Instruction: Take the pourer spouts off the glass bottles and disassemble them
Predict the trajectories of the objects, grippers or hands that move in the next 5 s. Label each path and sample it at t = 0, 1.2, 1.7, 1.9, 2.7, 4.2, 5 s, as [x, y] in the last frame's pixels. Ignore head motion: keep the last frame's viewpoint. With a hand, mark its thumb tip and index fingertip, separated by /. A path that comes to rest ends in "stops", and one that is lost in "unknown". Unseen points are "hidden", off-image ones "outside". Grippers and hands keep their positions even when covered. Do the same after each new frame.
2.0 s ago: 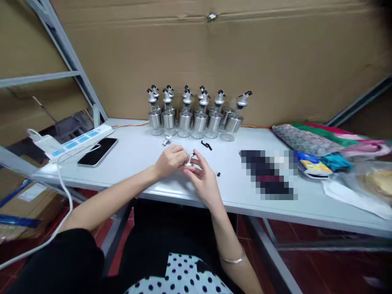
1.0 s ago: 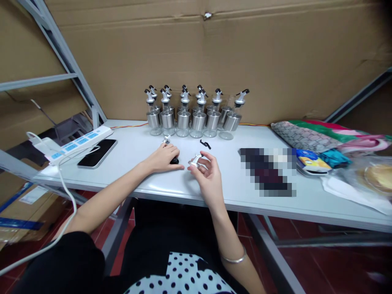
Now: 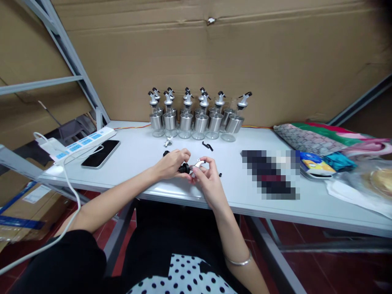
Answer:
silver pourer spout: [197, 166] [205, 160] [210, 156] [208, 159] [196, 154] stops
black round stopper base: [184, 168] [193, 159] stops
left hand: [190, 180]/[187, 164] [186, 160]/[192, 157] [188, 162]/[190, 159] [189, 168]/[191, 164] [188, 165]/[190, 161] [190, 167]/[199, 154] [191, 167]/[198, 155]
right hand: [193, 167]/[200, 161] [203, 159]/[209, 155] [212, 159]/[207, 156] [210, 159]/[208, 150] [191, 164]/[201, 145] [190, 165]/[196, 155] [191, 165]/[198, 160]

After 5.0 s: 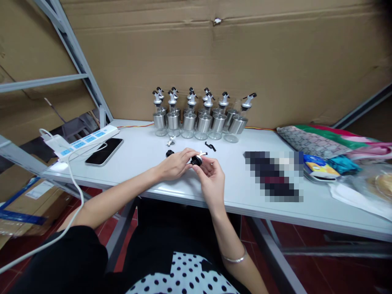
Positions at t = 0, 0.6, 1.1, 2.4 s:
left hand: [193, 167]/[200, 155] [193, 166]/[199, 157] [195, 166]/[189, 165] [189, 170]/[182, 168]
right hand: [193, 164]/[201, 160] [196, 162]/[199, 162] [196, 164]/[199, 161] [191, 169]/[192, 163]

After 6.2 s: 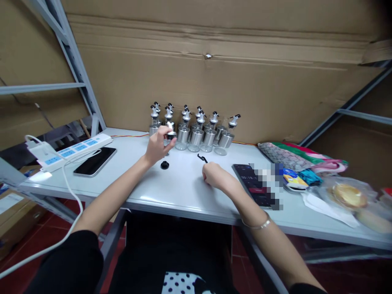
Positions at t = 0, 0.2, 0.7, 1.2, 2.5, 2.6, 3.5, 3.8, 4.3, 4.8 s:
silver pourer spout: [171, 128] [180, 139] [183, 153] [184, 155] [181, 151] [181, 151] [183, 154] stops
black round stopper base: [171, 136] [178, 147] [181, 158] [181, 159] [178, 156] [178, 155] [179, 157] stops
black spout lever: [203, 158] [202, 157] [202, 157] [197, 145] [187, 147] [186, 147] [188, 148] stops
left hand: [174, 139]/[171, 132] [184, 150]/[183, 143] [183, 160]/[185, 155] [183, 162]/[188, 139] [180, 158]/[185, 142] [180, 158]/[185, 142] [180, 159]/[186, 146] stops
right hand: [210, 178]/[204, 180] [206, 174]/[202, 173] [206, 160]/[207, 160] [197, 148]/[199, 149] [184, 152]/[191, 151] [185, 152]/[191, 150] [188, 155]/[185, 150] [188, 155]/[184, 151] [189, 153]/[184, 149] [187, 157]/[184, 152]

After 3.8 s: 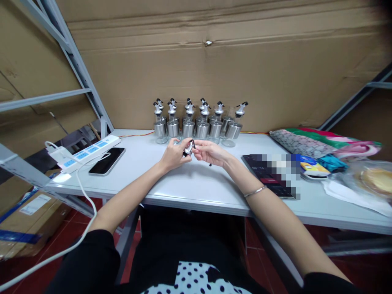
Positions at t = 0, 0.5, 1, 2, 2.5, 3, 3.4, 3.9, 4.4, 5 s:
silver pourer spout: [189, 149] [189, 148] [189, 150] [198, 132] hidden hidden hidden [206, 124] [212, 112] [200, 124]
black round stopper base: [186, 153] [185, 152] [186, 154] [193, 136] hidden hidden hidden hidden [211, 116] [200, 130]
black spout lever: [192, 143] [192, 141] [192, 144] [202, 127] [215, 107] [223, 94] [285, 16] hidden hidden hidden
glass bottle with steel sleeve: [227, 127] [227, 127] [227, 127] [227, 127] [227, 127] [226, 123] [235, 61] [196, 154] stops
left hand: [186, 154]/[192, 141] [186, 153]/[191, 139] [186, 155]/[193, 139] [189, 151]/[191, 134] [192, 156]/[197, 158] [185, 148]/[189, 149] [181, 138]/[184, 136] [200, 169]/[197, 158] [197, 169]/[190, 162] [198, 169]/[192, 163]
right hand: [194, 149]/[190, 145] [194, 147]/[189, 144] [193, 151]/[189, 146] [204, 124]/[201, 130] unknown

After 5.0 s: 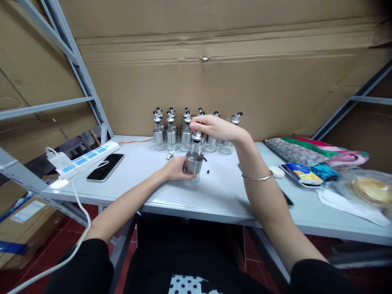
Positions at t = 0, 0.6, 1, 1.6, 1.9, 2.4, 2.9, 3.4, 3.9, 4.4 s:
silver pourer spout: [197, 133] [198, 136] [197, 142] [197, 141] [197, 143] [198, 142] [237, 119] [228, 117] [220, 116] [215, 115]
black round stopper base: [197, 139] [197, 142] [197, 145] [197, 145] [196, 146] [198, 146] [234, 124] hidden hidden hidden
glass bottle with steel sleeve: [194, 163] [194, 164] [194, 163] [194, 163] [193, 163] [194, 163] [221, 143] [218, 145] [212, 139] [213, 138]
left hand: [195, 176]/[190, 170] [196, 176]/[190, 168] [195, 175]/[190, 168] [196, 176]/[190, 168] [196, 176]/[190, 168] [196, 176]/[190, 167] [190, 161]/[193, 155] [189, 160]/[194, 158] [188, 159]/[192, 157] [168, 150]/[168, 151]
right hand: [187, 125]/[197, 134] [181, 118]/[181, 122] [171, 127]/[172, 140] [174, 130]/[173, 137] [177, 132]/[175, 139] [178, 130]/[179, 135] [239, 82]/[236, 91] [218, 106]/[215, 113] [208, 122]/[212, 108] [212, 116]/[215, 101]

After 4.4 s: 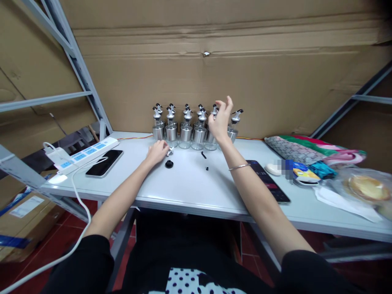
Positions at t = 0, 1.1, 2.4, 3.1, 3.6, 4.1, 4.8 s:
silver pourer spout: [169, 152] [187, 154] [192, 158] stops
small black spout cap: [208, 168] [208, 168] [208, 168] [205, 167] [200, 167] [215, 170] [204, 157]
left hand: [168, 147]/[168, 148] [192, 161]/[185, 159] [187, 160]/[186, 162] stops
right hand: [212, 113]/[216, 98] [188, 148]/[189, 151] [200, 155]/[201, 155] [208, 169]/[205, 169] [201, 169]/[198, 168] [204, 160]/[202, 162] [201, 168]/[202, 169]

